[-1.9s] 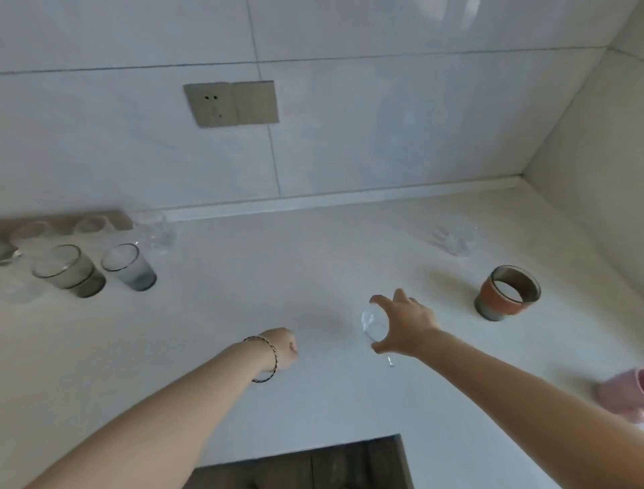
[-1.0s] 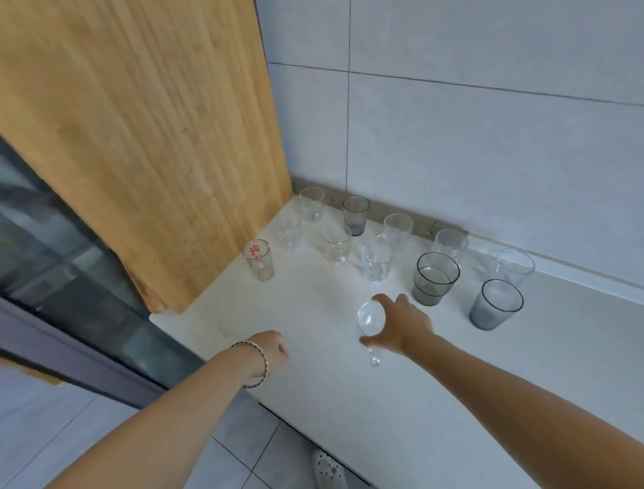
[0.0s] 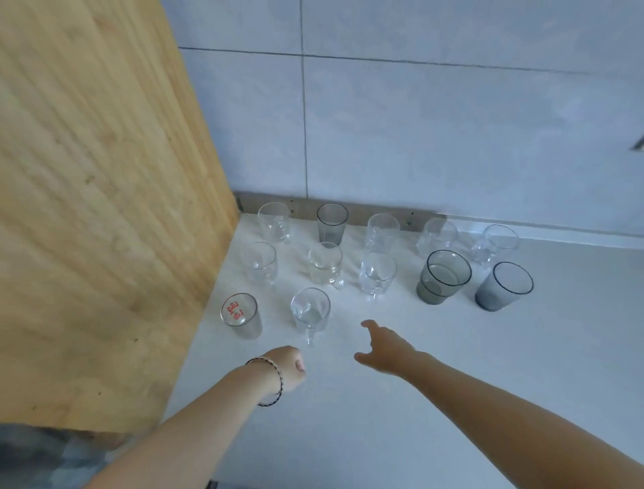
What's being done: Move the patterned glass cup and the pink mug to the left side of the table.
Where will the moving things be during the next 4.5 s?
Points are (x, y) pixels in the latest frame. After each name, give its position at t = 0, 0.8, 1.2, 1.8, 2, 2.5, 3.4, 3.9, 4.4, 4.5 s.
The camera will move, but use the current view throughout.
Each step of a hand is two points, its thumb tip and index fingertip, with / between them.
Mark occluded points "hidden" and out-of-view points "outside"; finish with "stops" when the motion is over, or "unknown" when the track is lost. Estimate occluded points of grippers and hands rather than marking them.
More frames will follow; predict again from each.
pink mug: outside outside outside outside outside outside outside (456, 347) (365, 318) (368, 318)
left hand: (295, 367)/(297, 369) outside outside outside outside outside (605, 452)/outside (402, 414)/(411, 419) (352, 373)/(356, 377) (352, 371)/(355, 378)
right hand: (355, 353)/(364, 323) outside outside outside outside outside outside (475, 373)/(457, 314) (372, 337)/(372, 296) (371, 337)/(377, 288)

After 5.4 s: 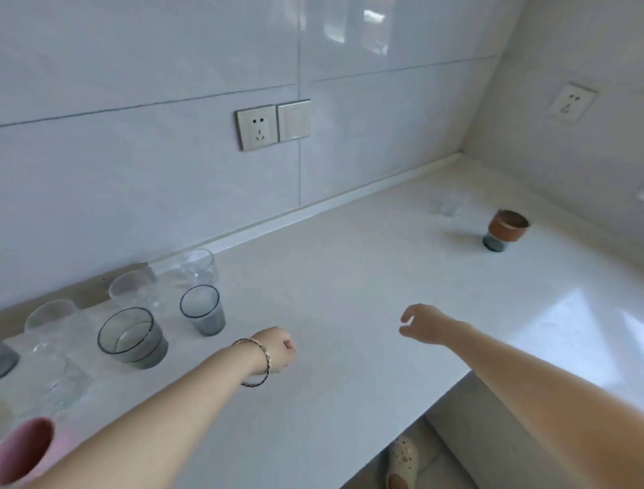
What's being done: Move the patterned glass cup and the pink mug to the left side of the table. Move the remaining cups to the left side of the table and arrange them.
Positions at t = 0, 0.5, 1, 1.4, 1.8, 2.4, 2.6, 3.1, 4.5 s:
smoky glass with orange sleeve: (505, 230) (505, 230) (502, 230) (444, 245) (318, 316) (140, 391) (138, 391) (144, 394) (144, 394)
left hand: (286, 349)/(291, 356) (436, 273)/(439, 278) (423, 266)/(426, 269) (374, 288)/(378, 292) (246, 390)/(250, 393) outside outside (234, 377)/(241, 381) (392, 258)/(395, 262)
right hand: (402, 329)/(401, 320) (517, 248)/(519, 240) (500, 232)/(507, 209) (443, 249)/(435, 222) (315, 331)/(298, 290) (127, 421)/(119, 366) (120, 427)/(119, 362) (313, 339)/(312, 332) (450, 212)/(449, 193)

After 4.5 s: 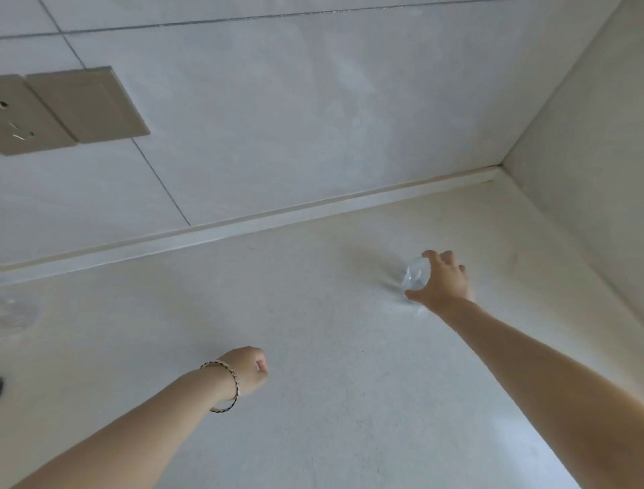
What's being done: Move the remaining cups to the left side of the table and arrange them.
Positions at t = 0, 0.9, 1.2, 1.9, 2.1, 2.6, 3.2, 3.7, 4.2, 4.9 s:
faceted clear glass cup: (419, 277) outside outside outside stops
left hand: (261, 363)/(267, 369) outside outside outside outside outside outside outside outside outside
right hand: (407, 293)/(422, 255) outside outside outside outside outside outside outside outside outside

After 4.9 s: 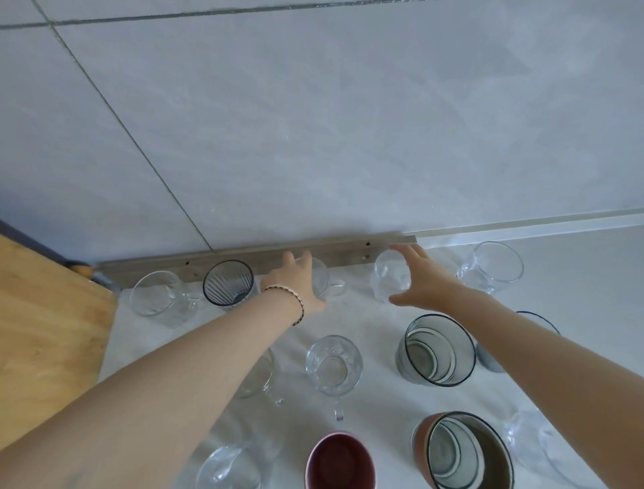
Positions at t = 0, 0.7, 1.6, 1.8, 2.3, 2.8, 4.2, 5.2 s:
clear glass cup with small handle: (490, 268) (490, 268) (470, 270) (464, 270) (468, 272) (475, 272) stops
clear glass mug: (135, 397) (135, 397) (135, 397) (135, 397) (135, 397) (135, 397) (143, 374) (143, 372)
yellowish glass mug: (257, 373) (257, 373) (257, 373) (257, 373) (257, 373) hidden (226, 374) (232, 372)
left hand: (325, 298)/(306, 254) (330, 293)/(317, 245) (330, 321)/(334, 324) (338, 328)/(334, 324) (334, 327)/(332, 324) (317, 344)/(311, 328) (168, 385)/(134, 351) (242, 385)/(212, 319)
right hand: (390, 299)/(389, 245) (384, 295)/(391, 241) (473, 291)/(468, 239) (462, 295)/(449, 243) (465, 294)/(458, 240) (437, 295)/(428, 255) (206, 413)/(229, 335) (300, 408)/(304, 352)

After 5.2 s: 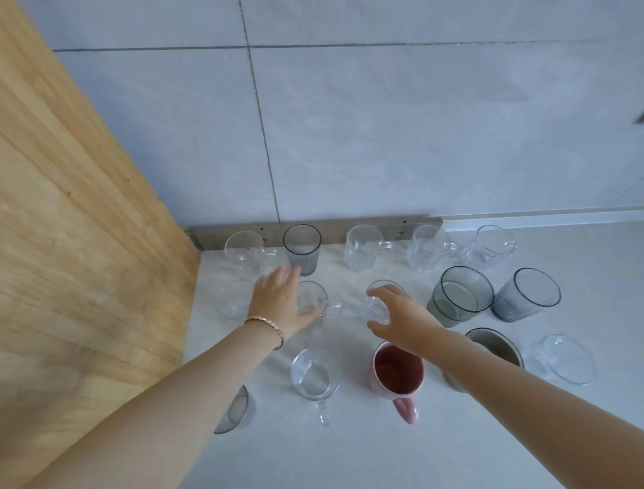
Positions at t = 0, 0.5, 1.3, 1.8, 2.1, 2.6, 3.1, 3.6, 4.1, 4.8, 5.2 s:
patterned clear glass mug: (316, 374) (316, 374) (316, 374) (316, 374) (316, 374) (316, 374) (316, 374) (316, 374) (304, 387) (294, 372) (297, 368)
glass with red lettering: (233, 408) (233, 408) (233, 408) (233, 408) (233, 408) (233, 408) (233, 408) (233, 408) (227, 409) (232, 365) (233, 369)
clear glass mug with fluted base: (383, 301) (381, 301) (372, 296) (376, 295) (376, 295) (369, 299) stops
wide smoky green glass: (461, 295) (461, 295) (461, 295) (447, 290) (440, 291) (453, 291) (453, 292) (446, 294) stops
ribbed blue-grey tumbler: (526, 294) (526, 294) (526, 294) (526, 294) (526, 294) (522, 294) (506, 289) stops
left hand: (321, 307)/(295, 262) (325, 307)/(309, 279) (360, 310)/(344, 263) (389, 312)/(374, 274) (391, 311)/(373, 272) (480, 307)/(451, 254) (478, 305)/(448, 254) (272, 360)/(264, 332) (234, 429)/(231, 367) (244, 378)/(227, 333) (244, 382)/(230, 335)
right hand: (367, 321)/(365, 287) (366, 323)/(392, 280) (391, 315)/(383, 258) (445, 312)/(458, 259) (433, 313)/(457, 265) (517, 308)/(537, 274) (507, 311)/(529, 279) (362, 363)/(352, 332) (306, 411)/(282, 364) (287, 402)/(298, 334) (291, 403)/(301, 334)

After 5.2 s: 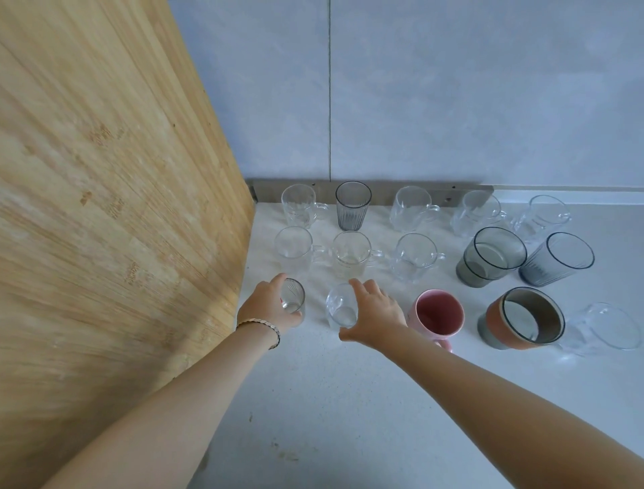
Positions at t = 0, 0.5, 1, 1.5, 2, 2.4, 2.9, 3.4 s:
pink mug: (437, 316) (441, 318) (427, 303) (437, 304) (460, 309) stops
smoky glass with orange sleeve: (522, 319) (522, 320) (517, 318) (509, 311) (520, 319) (525, 315) (523, 317) (518, 314)
faceted clear glass cup: (602, 329) (602, 329) (602, 329) (602, 329) (597, 327) (593, 325) (574, 322) (566, 314)
left hand: (299, 309)/(287, 270) (432, 334)/(454, 287) (445, 318)/(421, 276) (450, 320)/(425, 275) (483, 327)/(465, 267) (548, 334)/(519, 272) (549, 335)/(512, 276) (542, 332)/(507, 278)
right hand: (338, 332)/(349, 277) (481, 312)/(496, 277) (496, 328)/(521, 277) (488, 319)/(516, 276) (567, 307)/(601, 281) (587, 343)/(626, 305) (575, 340)/(602, 305) (568, 332)/(590, 295)

